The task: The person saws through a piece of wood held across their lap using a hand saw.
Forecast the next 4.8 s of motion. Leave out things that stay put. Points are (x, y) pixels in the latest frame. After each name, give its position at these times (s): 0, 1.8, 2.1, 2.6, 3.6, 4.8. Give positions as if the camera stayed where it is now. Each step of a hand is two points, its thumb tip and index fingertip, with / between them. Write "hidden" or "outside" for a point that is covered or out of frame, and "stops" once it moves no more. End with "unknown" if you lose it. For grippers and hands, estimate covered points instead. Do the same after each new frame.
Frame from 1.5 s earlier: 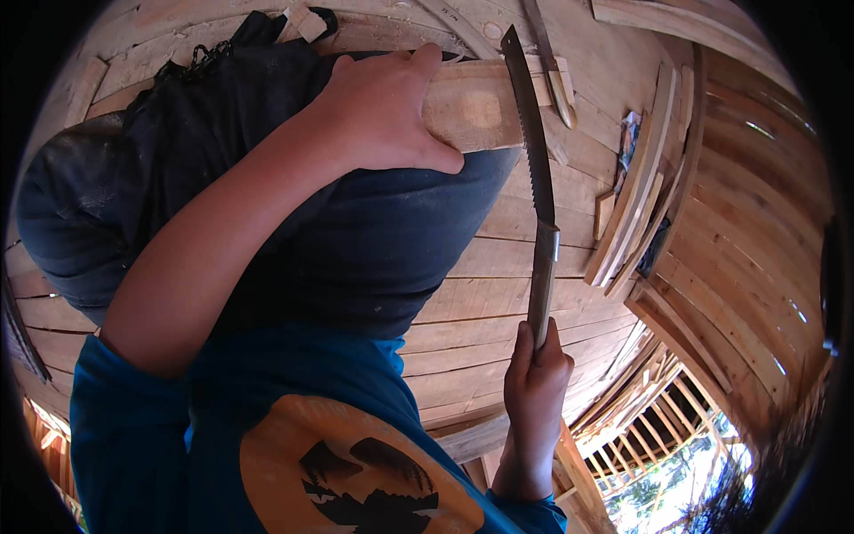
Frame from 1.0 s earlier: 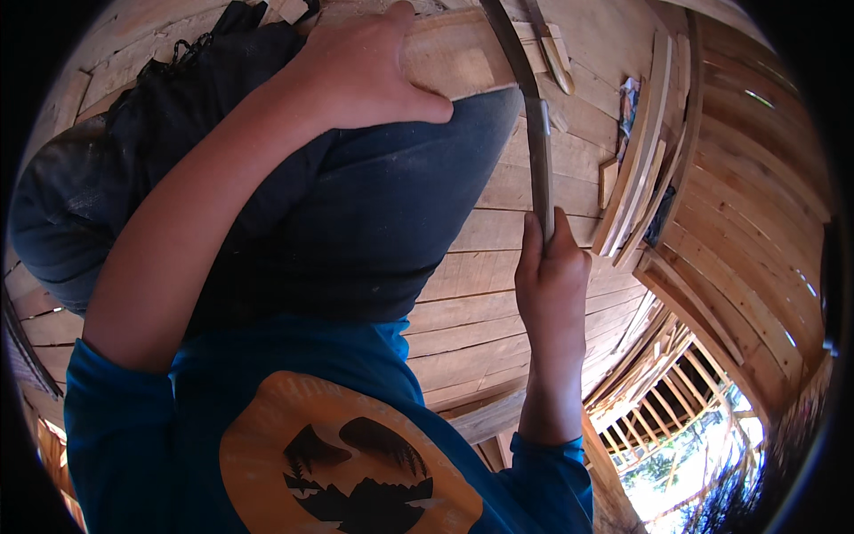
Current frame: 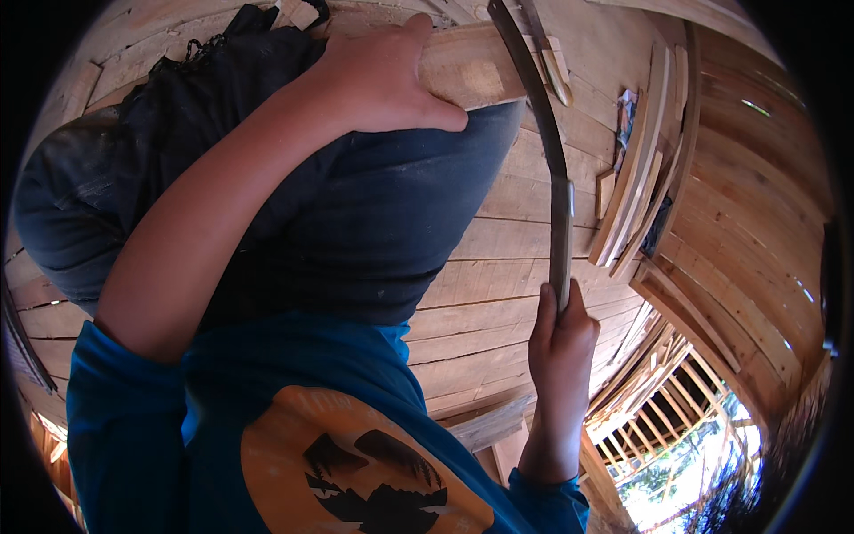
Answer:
long-handled hand saw with wide blade: (560, 184) (565, 181) (556, 152) (569, 193) (561, 169) (552, 116)
right hand: (540, 276)/(544, 288) (551, 279)/(555, 290) (548, 260)/(552, 272) (554, 286)/(557, 302) (548, 267)/(552, 284) (553, 234)/(553, 250)

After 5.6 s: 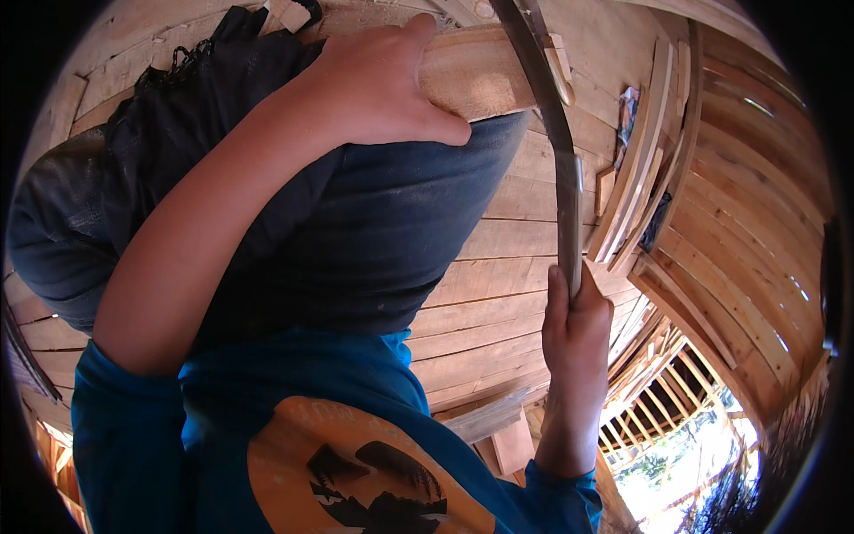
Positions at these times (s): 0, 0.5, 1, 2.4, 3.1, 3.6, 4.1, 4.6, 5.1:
long-handled hand saw with wide blade: (567, 158) (577, 192) (575, 200) (533, 128) (502, 12) (506, 15) (504, 14) (504, 17) (510, 121)
short wooden board with a saw cut: (471, 75) (459, 63) (462, 73) outside hidden hidden hidden outside outside
left hand: (445, 122)/(412, 45) (441, 115)/(409, 42) (441, 115)/(415, 38) (237, 62)/outside unknown
right hand: (553, 268)/(555, 283) (552, 292)/(553, 307) (559, 296)/(561, 308) (502, 220)/(467, 234) (487, 160)/(452, 198) (487, 158)/(452, 197) (487, 156)/(453, 196) (486, 155)/(452, 195) (493, 173)/(457, 206)

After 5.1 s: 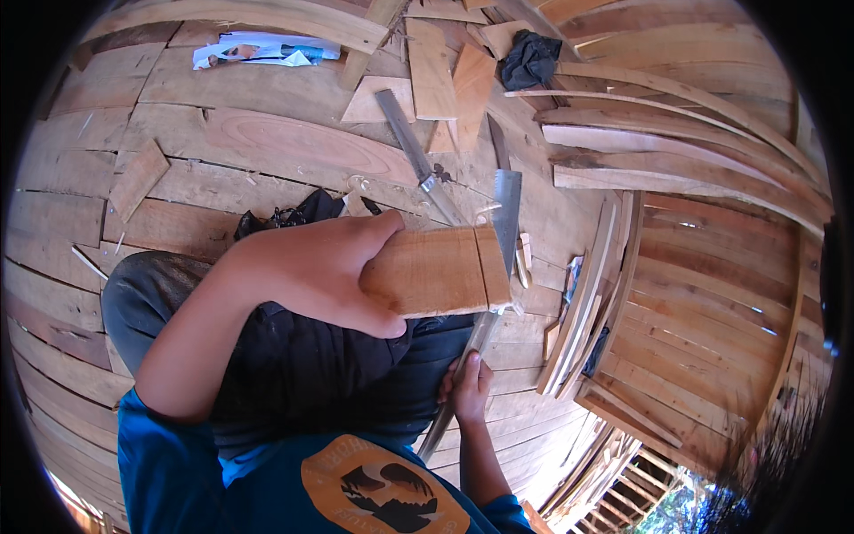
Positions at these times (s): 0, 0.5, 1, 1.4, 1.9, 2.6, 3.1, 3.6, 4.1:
long-handled hand saw with wide blade: (490, 318) (508, 367) (499, 359) (499, 354) (510, 367) (509, 336) (513, 353) (520, 382) (513, 327)
short wooden board with a saw cut: (430, 272) (462, 302) (463, 303) (461, 300) (463, 293) (463, 290) (464, 291) stops
left hand: (383, 331)/(388, 246) (452, 337)/(445, 272) (458, 334)/(448, 271) (461, 328)/(447, 272) (460, 323)/(450, 266) stops
right hand: (478, 352)/(453, 370) (494, 412)/(498, 401) (491, 412)/(497, 404) (490, 413)/(494, 413) (499, 418)/(502, 419) (500, 400)/(504, 404) (505, 410)/(507, 415) (507, 426)/(511, 428) (502, 396)/(506, 395)

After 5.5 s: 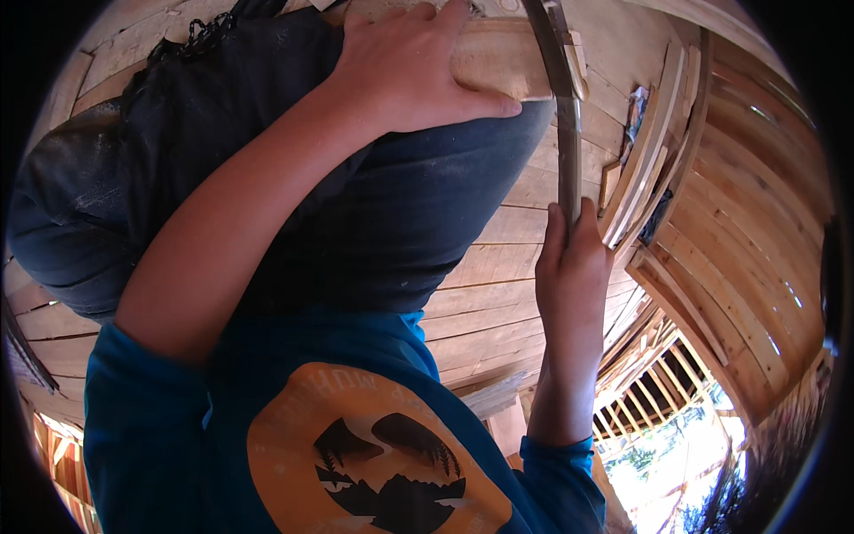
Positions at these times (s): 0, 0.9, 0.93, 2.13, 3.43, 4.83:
long-handled hand saw with wide blade: (568, 109) (582, 164) (579, 135) (576, 123) (628, 151) (550, 193)
short wooden board with a saw cut: (490, 60) (501, 70) (498, 64) (498, 57) (496, 68) (478, 78)
left hand: (498, 118)/(457, 30) (507, 115)/(469, 22) (506, 115)/(463, 24) (519, 105)/(434, 33) (493, 126)/(448, 24) (462, 127)/(437, 40)
right hand: (556, 225)/(563, 224) (564, 252)/(569, 257) (564, 231)/(568, 237) (554, 236)/(560, 245) (593, 244)/(567, 230) (553, 289)/(561, 292)

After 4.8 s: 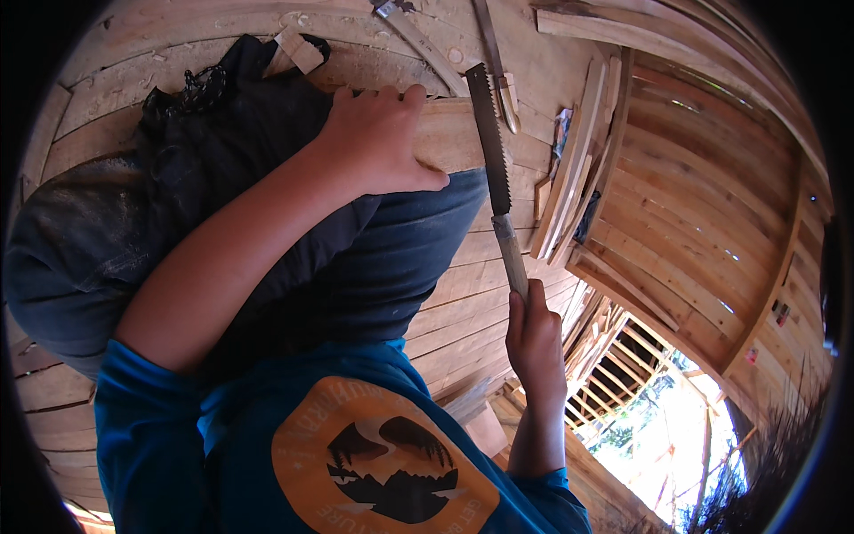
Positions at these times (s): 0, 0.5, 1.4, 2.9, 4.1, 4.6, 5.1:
long-handled hand saw with wide blade: (502, 220) (504, 234) (514, 243) (506, 195) (532, 190) (525, 199) (518, 210)
short wooden board with a saw cut: (442, 135) (445, 138) (450, 138) (441, 128) (448, 99) (443, 110) (438, 145)
left hand: (431, 178)/(407, 102) (428, 177)/(409, 101) (429, 170)/(412, 106) (426, 163)/(404, 97) (460, 132)/(396, 129) (418, 169)/(394, 110) (413, 183)/(399, 111)
right hand: (514, 294)/(520, 295) (511, 303)/(520, 304) (520, 312)/(528, 313) (513, 276)/(523, 275) (522, 269)/(533, 264) (519, 272)/(530, 272) (523, 282)/(532, 289)

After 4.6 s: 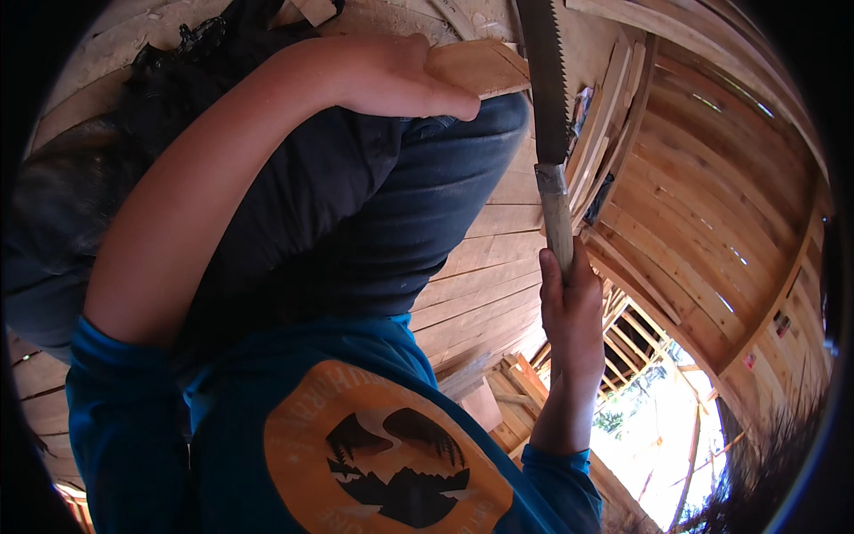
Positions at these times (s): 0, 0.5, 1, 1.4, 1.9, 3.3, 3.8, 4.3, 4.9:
long-handled hand saw with wide blade: (551, 174) (542, 185) (523, 205) (524, 212) (524, 221) (604, 173) (512, 135) (595, 143) (561, 101)
short wooden board with a saw cut: (470, 69) (460, 107) (457, 104) (458, 105) (469, 115) (433, 77) (407, 72) (479, 138) (469, 160)
left hand: (439, 131)/(413, 67) (430, 146)/(419, 68) (435, 141)/(417, 66) (429, 142)/(420, 64) (442, 147)/(424, 76) (414, 130)/(388, 56) (374, 121)/(384, 25) (428, 174)/(469, 77) (423, 197)/(465, 111)
right hand: (539, 251)/(550, 251) (543, 261)/(551, 270) (527, 275)/(536, 283) (528, 284)/(538, 290) (520, 289)/(532, 292) (556, 224)/(556, 240) (490, 189)/(489, 186) (540, 165)/(535, 189) (514, 155)/(492, 159)

